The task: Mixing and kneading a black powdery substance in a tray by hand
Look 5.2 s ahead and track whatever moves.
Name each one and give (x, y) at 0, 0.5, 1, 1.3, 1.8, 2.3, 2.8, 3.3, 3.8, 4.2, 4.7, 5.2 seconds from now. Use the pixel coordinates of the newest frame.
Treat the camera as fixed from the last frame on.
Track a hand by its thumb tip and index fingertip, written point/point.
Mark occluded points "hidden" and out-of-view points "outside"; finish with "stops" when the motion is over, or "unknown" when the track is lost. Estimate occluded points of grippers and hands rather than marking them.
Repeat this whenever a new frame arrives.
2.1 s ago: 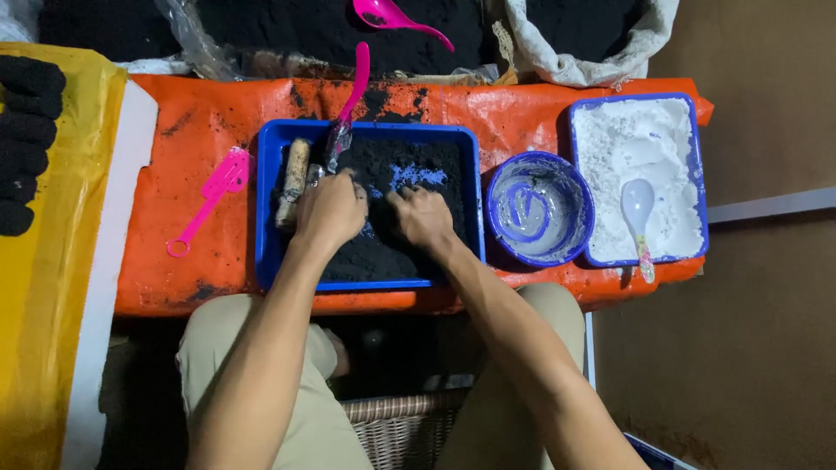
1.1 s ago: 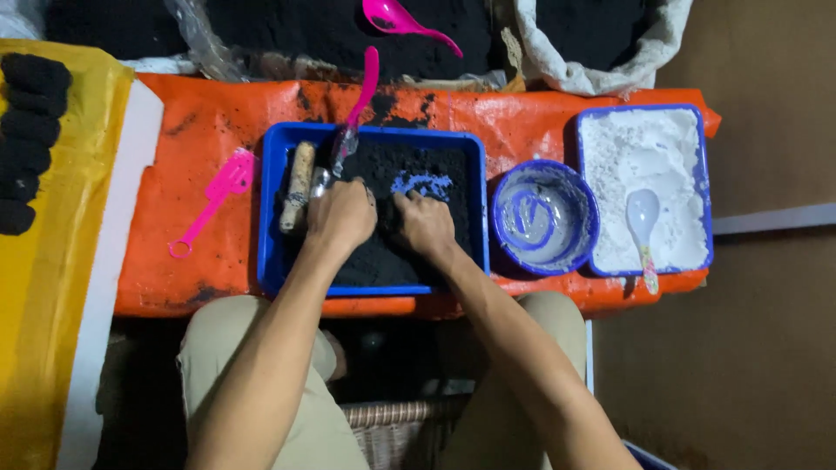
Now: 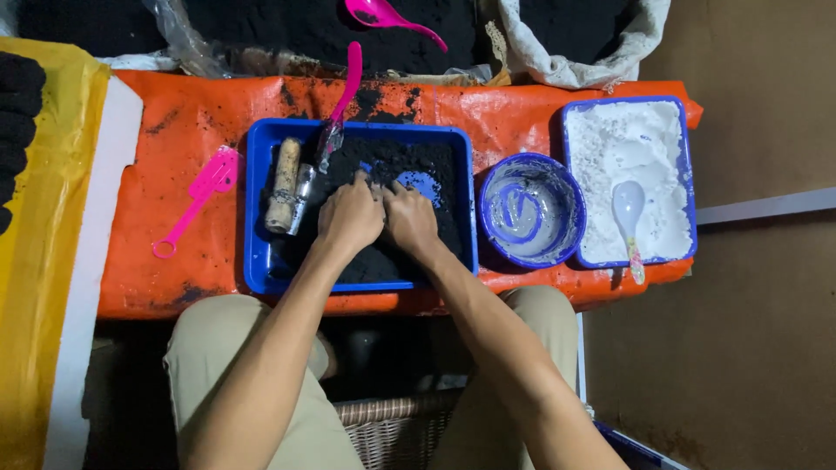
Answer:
left hand: (372, 184)/(346, 175) (366, 178)/(350, 176) (370, 209)/(358, 176) (384, 234)/(373, 183) (395, 231)/(395, 183) (402, 205)/(392, 218) (398, 223)/(395, 222) (348, 161)/(345, 195) (353, 176)/(350, 179) (367, 220)/(361, 218) (351, 191)/(344, 187) (342, 174)/(336, 182)
right hand: (379, 209)/(379, 195) (375, 232)/(373, 206) (400, 188)/(397, 184) (405, 223)/(404, 185) (409, 234)/(411, 194) (428, 221)/(432, 194) (425, 243)/(420, 203) (381, 256)/(406, 195) (380, 214)/(370, 199) (391, 266)/(424, 201) (380, 209)/(373, 191) (387, 199)/(410, 163)

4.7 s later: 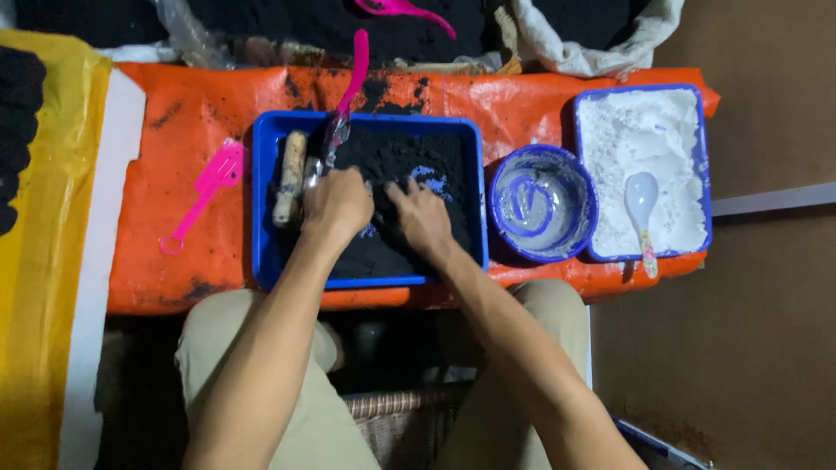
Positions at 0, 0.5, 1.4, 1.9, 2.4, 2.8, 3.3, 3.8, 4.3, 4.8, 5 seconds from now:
left hand: (360, 186)/(353, 183) (351, 170)/(344, 177) (355, 163)/(345, 179) (403, 217)/(382, 183) (455, 256)/(449, 199) (432, 205)/(439, 178) (414, 188)/(402, 154) (408, 204)/(407, 181) (395, 212)/(395, 211) (377, 227)/(374, 195) (376, 199)/(372, 185)
right hand: (389, 204)/(382, 185) (397, 194)/(420, 156) (385, 225)/(382, 202) (419, 212)/(418, 187) (467, 181)/(460, 172) (459, 177)/(455, 171) (430, 211)/(429, 196) (435, 226)/(436, 198) (417, 206)/(422, 186) (400, 246)/(392, 198) (405, 207)/(397, 196)

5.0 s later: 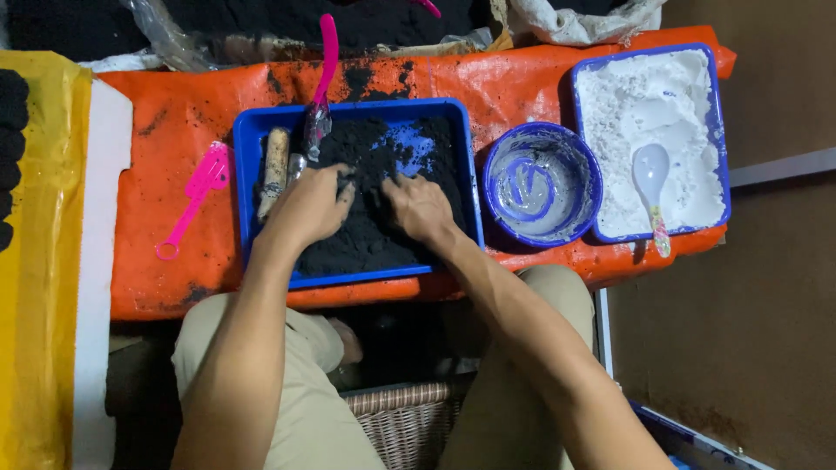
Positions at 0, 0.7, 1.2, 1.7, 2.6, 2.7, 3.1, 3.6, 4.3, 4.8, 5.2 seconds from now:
left hand: (352, 192)/(351, 179) (356, 160)/(351, 162) (364, 173)/(359, 167) (366, 186)/(361, 170) (419, 236)/(397, 165) (401, 217)/(408, 162) (404, 194)/(410, 166) (406, 209)/(398, 169) (410, 239)/(371, 181) (357, 192)/(350, 175) (377, 197)/(366, 175)
right hand: (392, 200)/(385, 189) (368, 209)/(357, 204) (398, 255)/(384, 179) (386, 204)/(381, 177) (406, 213)/(410, 184) (425, 214)/(425, 186) (432, 194)/(432, 187) (426, 189)/(420, 159) (385, 165)/(388, 159) (373, 203)/(430, 178) (410, 161)/(417, 152)

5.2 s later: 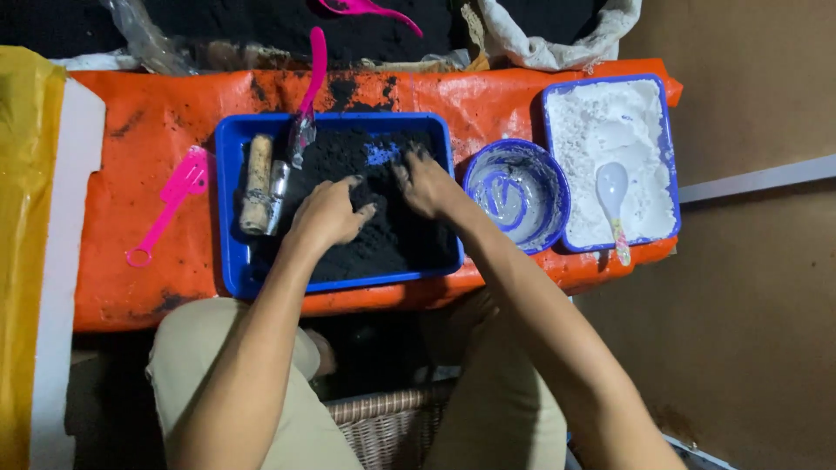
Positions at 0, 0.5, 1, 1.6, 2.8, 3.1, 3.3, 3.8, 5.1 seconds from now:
left hand: (366, 204)/(354, 183) (366, 212)/(351, 200) (369, 210)/(352, 201) (341, 181)/(331, 188) (341, 170)/(321, 180) (342, 167)/(330, 178) (341, 175)/(332, 182) (382, 194)/(362, 178) (400, 177)/(395, 185)
right hand: (396, 170)/(402, 162) (361, 255)/(399, 201) (391, 212)/(389, 192) (361, 226)/(345, 172) (348, 234)/(349, 178) (361, 204)/(349, 191) (362, 196)/(356, 191) (398, 208)/(389, 184) (416, 192)/(415, 188)

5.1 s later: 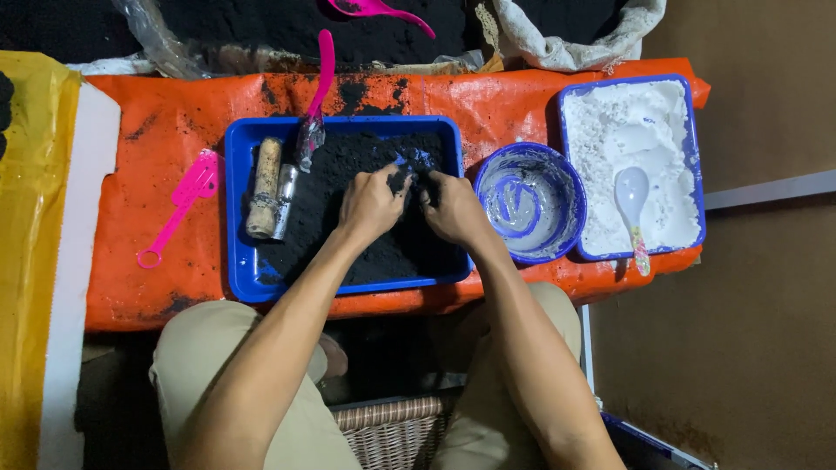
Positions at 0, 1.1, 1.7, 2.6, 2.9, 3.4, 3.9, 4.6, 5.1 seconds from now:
left hand: (405, 179)/(401, 187) (384, 203)/(385, 170) (381, 189)/(378, 195) (320, 161)/(321, 187) (329, 156)/(319, 188) (346, 175)/(340, 176) (355, 186)/(345, 182) (366, 201)/(371, 192) (361, 207)/(358, 210)
right hand: (421, 195)/(421, 191) (415, 197)/(418, 171) (414, 207)/(413, 187) (364, 224)/(361, 197) (339, 230)/(332, 222) (370, 236)/(369, 178) (382, 254)/(390, 182) (407, 212)/(397, 200) (417, 210)/(410, 198)

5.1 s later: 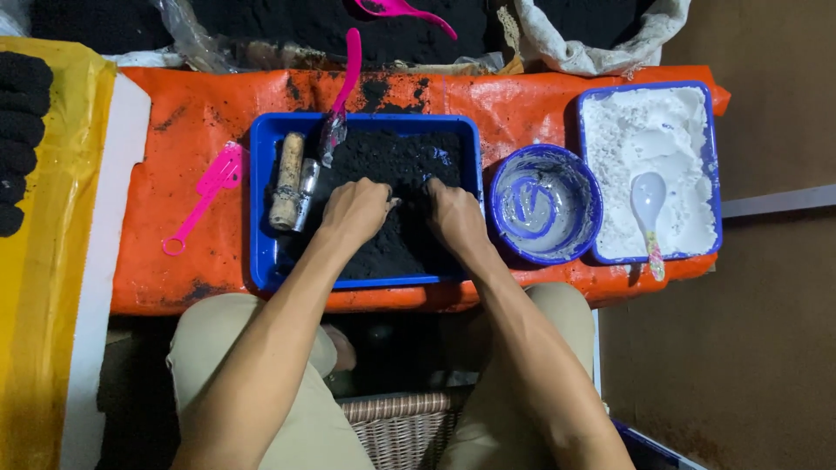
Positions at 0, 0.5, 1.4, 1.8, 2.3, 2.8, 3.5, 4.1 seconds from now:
pink plastic slotted spatula: (342, 98) (342, 98) (342, 98) (342, 98) (338, 100) (358, 125) (601, 211) (554, 201)
left hand: (383, 202)/(379, 205) (407, 216)/(400, 183) (412, 226)/(407, 207) (398, 229)/(388, 202) (401, 208)/(382, 214) (409, 207)/(392, 196) (488, 191)/(479, 177) (511, 169)/(510, 150)
right hand: (437, 207)/(430, 195) (442, 212)/(437, 198) (444, 203)/(436, 196) (434, 186)/(426, 180) (326, 87)/(334, 89) (361, 112)/(373, 112) (612, 234)/(614, 216) (561, 216)/(559, 208)

